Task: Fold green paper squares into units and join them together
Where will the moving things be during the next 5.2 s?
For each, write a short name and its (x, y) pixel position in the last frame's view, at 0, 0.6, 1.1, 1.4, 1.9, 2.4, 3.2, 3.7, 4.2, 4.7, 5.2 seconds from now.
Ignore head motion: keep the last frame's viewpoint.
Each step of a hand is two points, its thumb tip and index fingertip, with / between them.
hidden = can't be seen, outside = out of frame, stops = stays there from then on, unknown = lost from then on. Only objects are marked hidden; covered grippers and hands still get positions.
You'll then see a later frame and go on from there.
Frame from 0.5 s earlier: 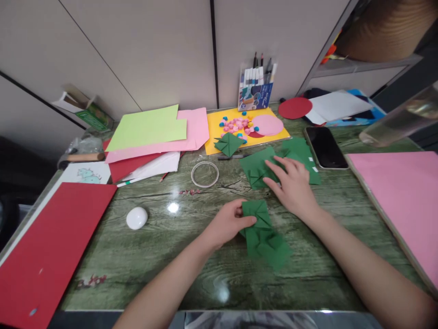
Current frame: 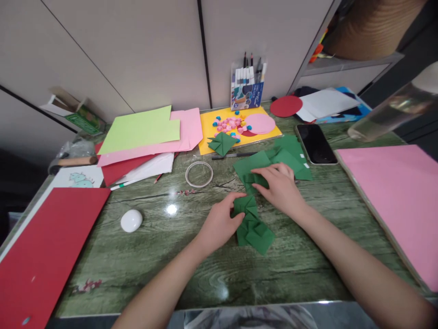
joined green origami units: (251, 225) (250, 223) (245, 224) (241, 223) (242, 225) (241, 224) (239, 223) (238, 219) (236, 219) (235, 219) (237, 223)
folded green paper unit: (255, 181) (265, 185) (266, 205) (270, 209) (266, 210) (264, 207) (259, 207) (255, 199) (253, 202) stops
left hand: (244, 216)/(248, 198) (248, 214)/(246, 201) (249, 211)/(245, 209) (246, 210)/(242, 206) (250, 214)/(246, 206) (250, 215)/(244, 206) (249, 212)/(243, 206) (245, 206)/(240, 200) (242, 203)/(239, 201) (241, 201)/(237, 198) (244, 208)/(242, 195)
right hand: (256, 184)/(253, 173) (275, 181)/(275, 179) (267, 191)/(259, 192) (263, 203)/(254, 196) (258, 205)/(252, 197) (256, 201)/(253, 197) (253, 202)/(250, 198) (252, 199)/(258, 188) (253, 200)/(255, 196) (253, 200)/(254, 198) (252, 199)/(255, 185)

